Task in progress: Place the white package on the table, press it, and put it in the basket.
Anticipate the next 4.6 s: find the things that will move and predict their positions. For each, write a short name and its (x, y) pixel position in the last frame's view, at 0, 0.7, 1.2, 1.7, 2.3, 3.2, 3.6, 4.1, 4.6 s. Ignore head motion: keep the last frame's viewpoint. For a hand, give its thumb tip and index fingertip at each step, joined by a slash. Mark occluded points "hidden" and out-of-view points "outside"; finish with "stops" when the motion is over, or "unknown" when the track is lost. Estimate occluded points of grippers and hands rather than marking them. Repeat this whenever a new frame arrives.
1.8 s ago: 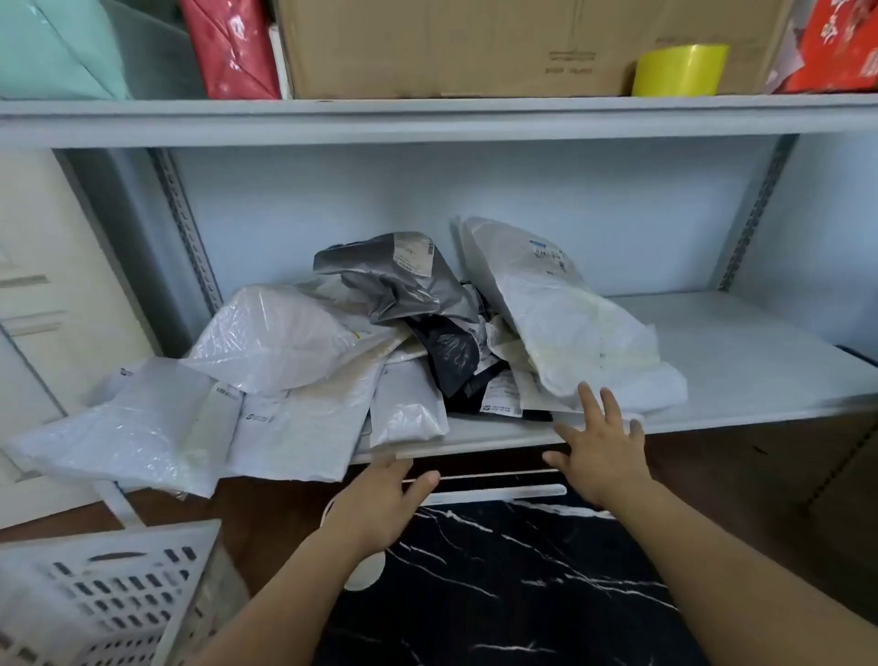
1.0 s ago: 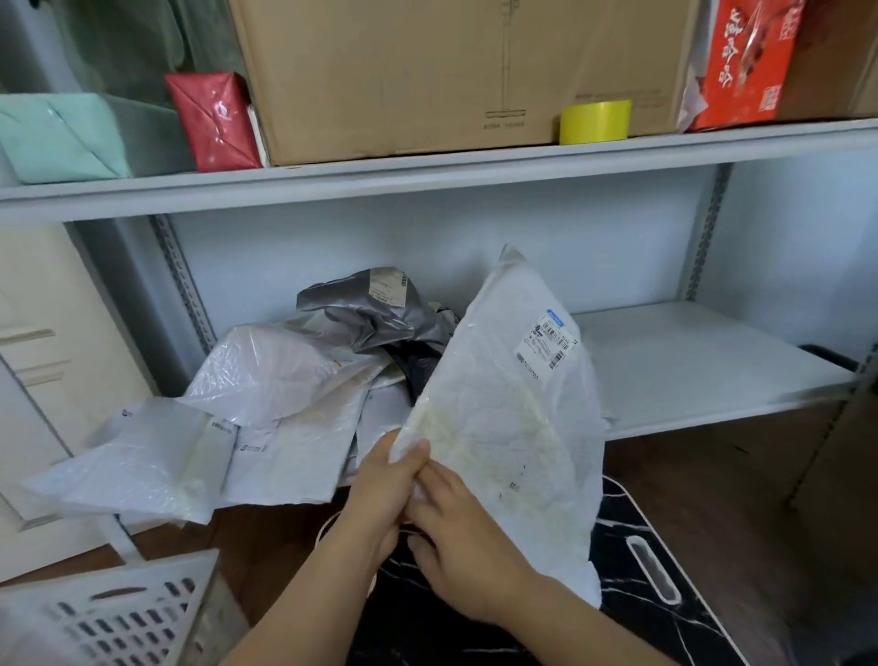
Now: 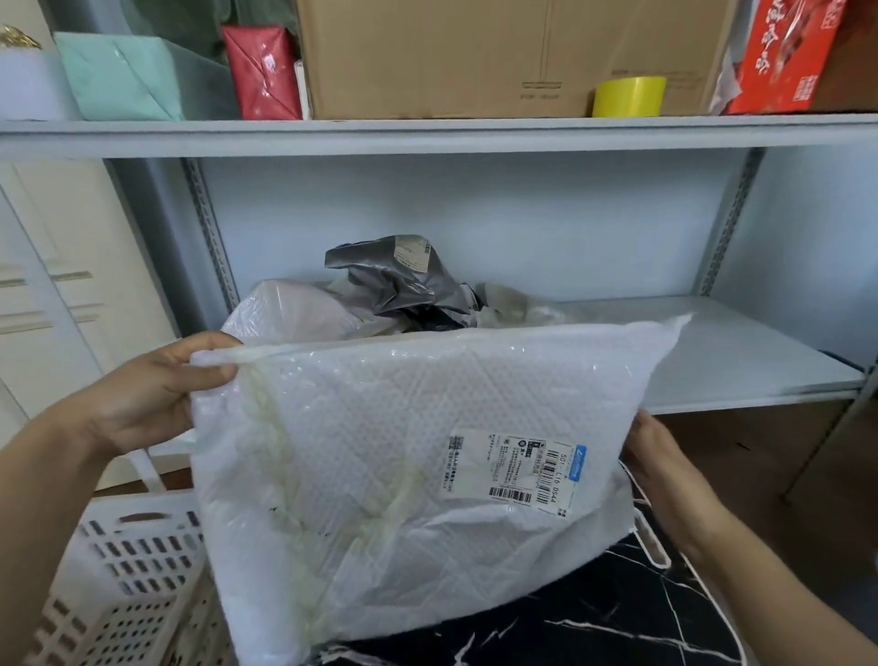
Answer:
large white padded mailer: (418, 474) (441, 545) (446, 563) (461, 577) (463, 549) stops
left hand: (226, 390)/(248, 363) (364, 489)/(318, 444) (378, 562)/(345, 559) (397, 594)/(372, 566) (463, 576)/(435, 527) (461, 555)/(432, 520) (459, 560)/(432, 525) (459, 560)/(432, 531) (459, 562)/(432, 533)
right hand: (612, 429)/(609, 410) (518, 528)/(540, 504) (543, 587)/(550, 577) (596, 570)/(606, 533) (491, 565)/(500, 520) (488, 558)/(498, 516) (489, 558)/(499, 516) (490, 553)/(503, 525) (480, 548)/(492, 520)

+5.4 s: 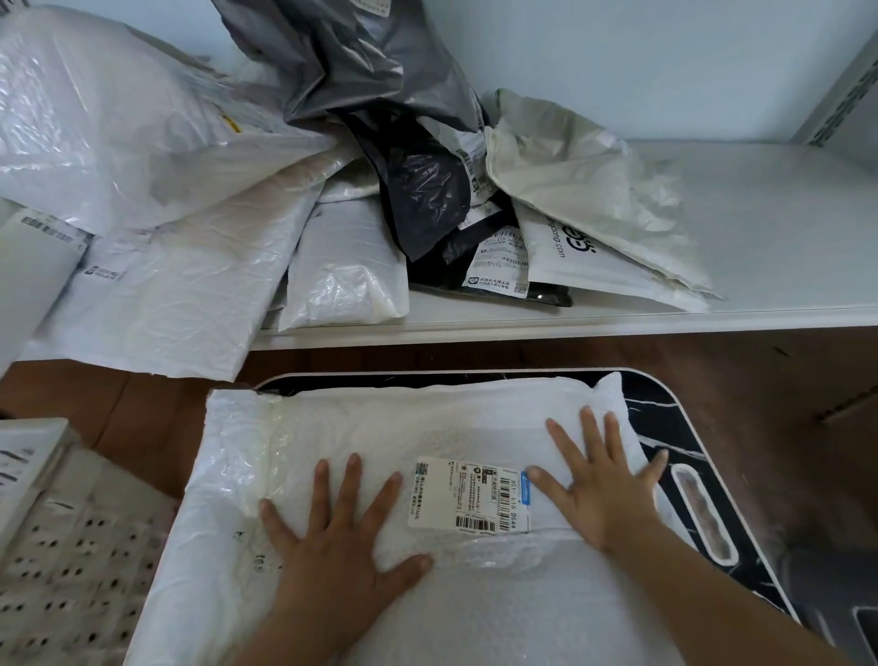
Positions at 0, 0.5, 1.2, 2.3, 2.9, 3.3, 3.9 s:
large white padded mailer: (418, 529) (429, 539) (428, 594) outside (416, 542) (412, 565) outside
left hand: (423, 552)/(388, 492) (424, 557)/(389, 496) (428, 563)/(395, 470) outside/(310, 581) (378, 538)/(350, 496) (367, 547)/(345, 465) (194, 631)/(111, 607)
right hand: (534, 468)/(550, 412) (538, 438)/(558, 391) outside/(507, 572) outside/(524, 559) (392, 533)/(420, 448) (407, 552)/(434, 461) (539, 647)/(574, 564)

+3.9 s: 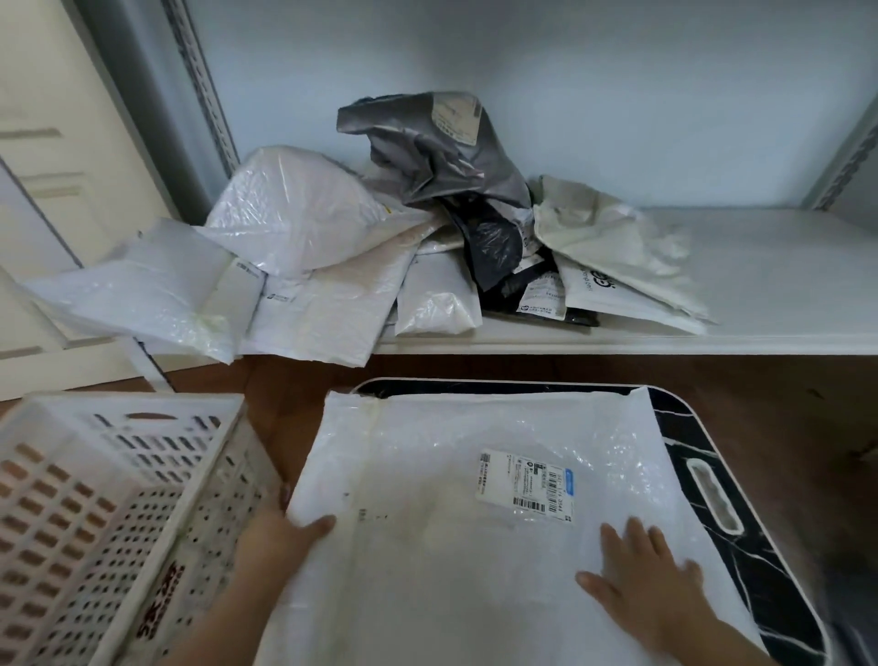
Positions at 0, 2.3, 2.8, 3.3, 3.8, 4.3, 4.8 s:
large white padded mailer: (494, 536) (55, 602) (89, 612) (84, 631) (114, 512) stops
right hand: (577, 566)/(604, 519) (127, 633)/(164, 600) (167, 495)/(184, 470) (154, 483)/(179, 460) (137, 467)/(150, 441) (327, 314)/(352, 299) (361, 206)/(357, 190)

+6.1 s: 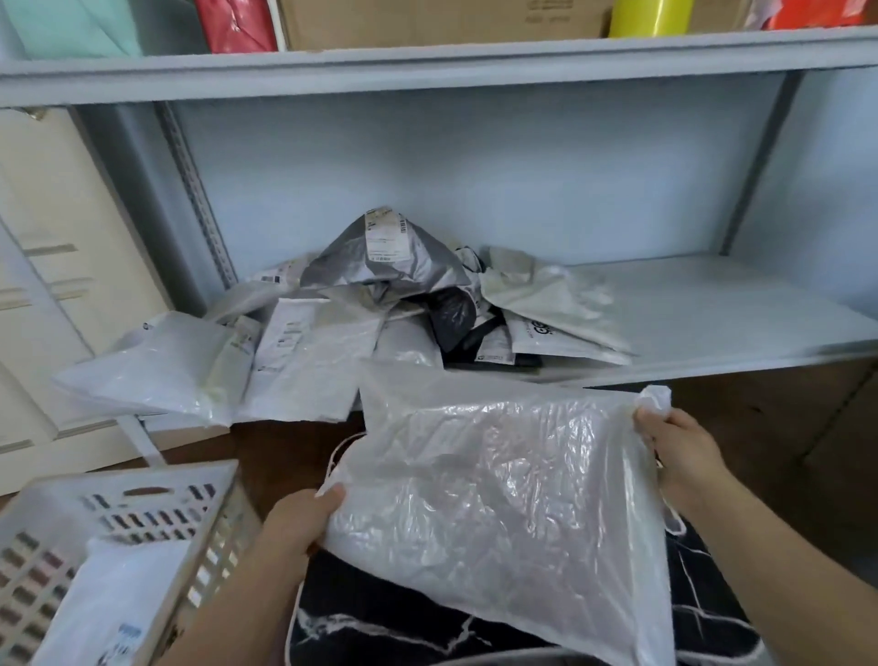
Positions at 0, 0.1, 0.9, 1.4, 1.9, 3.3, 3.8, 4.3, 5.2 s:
translucent white plastic package: (508, 501) (492, 506) (462, 567) (470, 589) (474, 595) (474, 598) (474, 596) (469, 597) (460, 560)
left hand: (341, 487)/(342, 506) (346, 518)/(340, 534) (473, 488)/(465, 474) (463, 546)/(454, 522) (461, 544)/(452, 517) (462, 551)/(455, 527) (464, 550)/(456, 525) (465, 553)/(456, 525) (431, 587)/(420, 538)
right hand: (632, 411)/(633, 418) (598, 415)/(623, 418) (472, 492)/(476, 456) (472, 555)/(479, 523) (472, 553)/(480, 520) (472, 559)/(478, 523) (473, 558)/(478, 528) (489, 511)/(498, 476) (492, 584)/(504, 523)

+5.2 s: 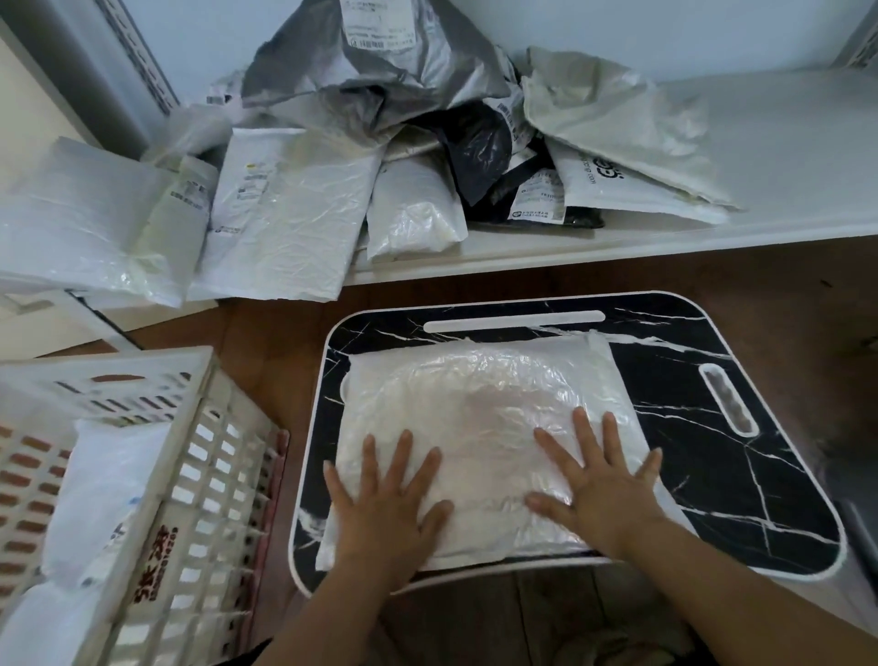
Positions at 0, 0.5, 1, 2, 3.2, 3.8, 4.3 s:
translucent white plastic package: (480, 453) (489, 456) (491, 442) (508, 315) (488, 433) (489, 447) (483, 462)
left hand: (451, 495)/(436, 438) (448, 472)/(431, 452) (470, 420)/(445, 368) (316, 322)/(315, 308) (472, 433)/(444, 398) (472, 434)/(443, 391) (471, 543)/(432, 481)
right hand: (525, 496)/(539, 423) (516, 450)/(541, 423) (474, 445)/(478, 384) (690, 267)/(708, 248) (492, 427)/(497, 394) (524, 505)/(527, 428) (547, 537)/(553, 422)

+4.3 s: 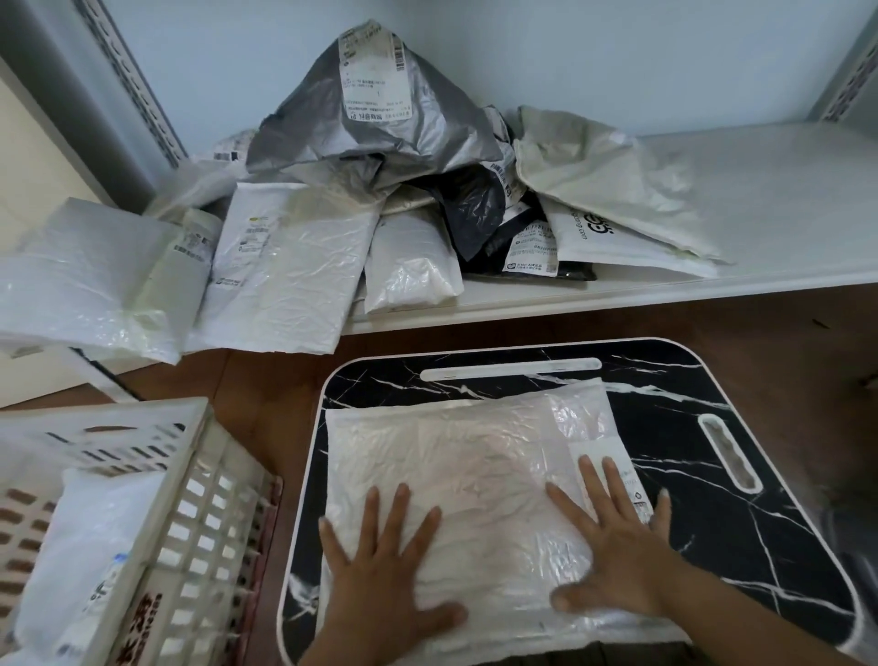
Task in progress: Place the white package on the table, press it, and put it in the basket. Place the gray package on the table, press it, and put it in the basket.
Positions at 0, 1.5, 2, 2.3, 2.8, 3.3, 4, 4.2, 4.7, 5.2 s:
translucent white plastic package: (480, 522) hidden outside outside outside outside outside outside outside hidden
left hand: (468, 613)/(428, 540) outside outside unknown
right hand: (548, 608)/(552, 479) (143, 496)/(130, 460) (79, 509)/(64, 487) (132, 488)/(143, 452) (133, 502)/(151, 460) (112, 495)/(146, 470) (99, 483)/(124, 458) (163, 471)/(177, 446) (381, 302)/(407, 318) (517, 258)/(504, 268)

